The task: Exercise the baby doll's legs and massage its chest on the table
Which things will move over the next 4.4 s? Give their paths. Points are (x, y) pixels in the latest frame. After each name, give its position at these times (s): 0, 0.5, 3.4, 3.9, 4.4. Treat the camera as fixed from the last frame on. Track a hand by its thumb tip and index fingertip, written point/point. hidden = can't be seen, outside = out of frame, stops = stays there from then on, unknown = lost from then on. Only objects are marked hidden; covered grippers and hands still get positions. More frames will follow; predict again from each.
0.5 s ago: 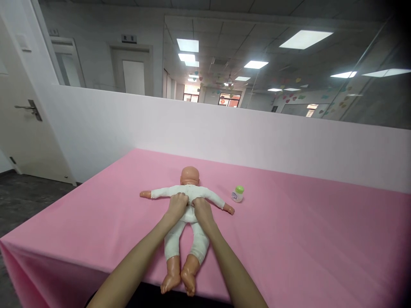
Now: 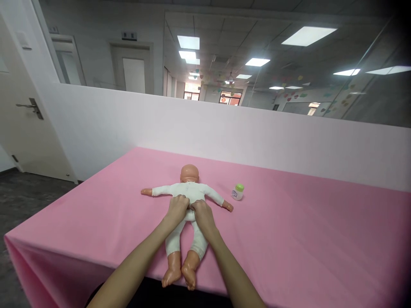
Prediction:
left hand: (185, 203)/(185, 208) (185, 212)/(187, 218) unknown

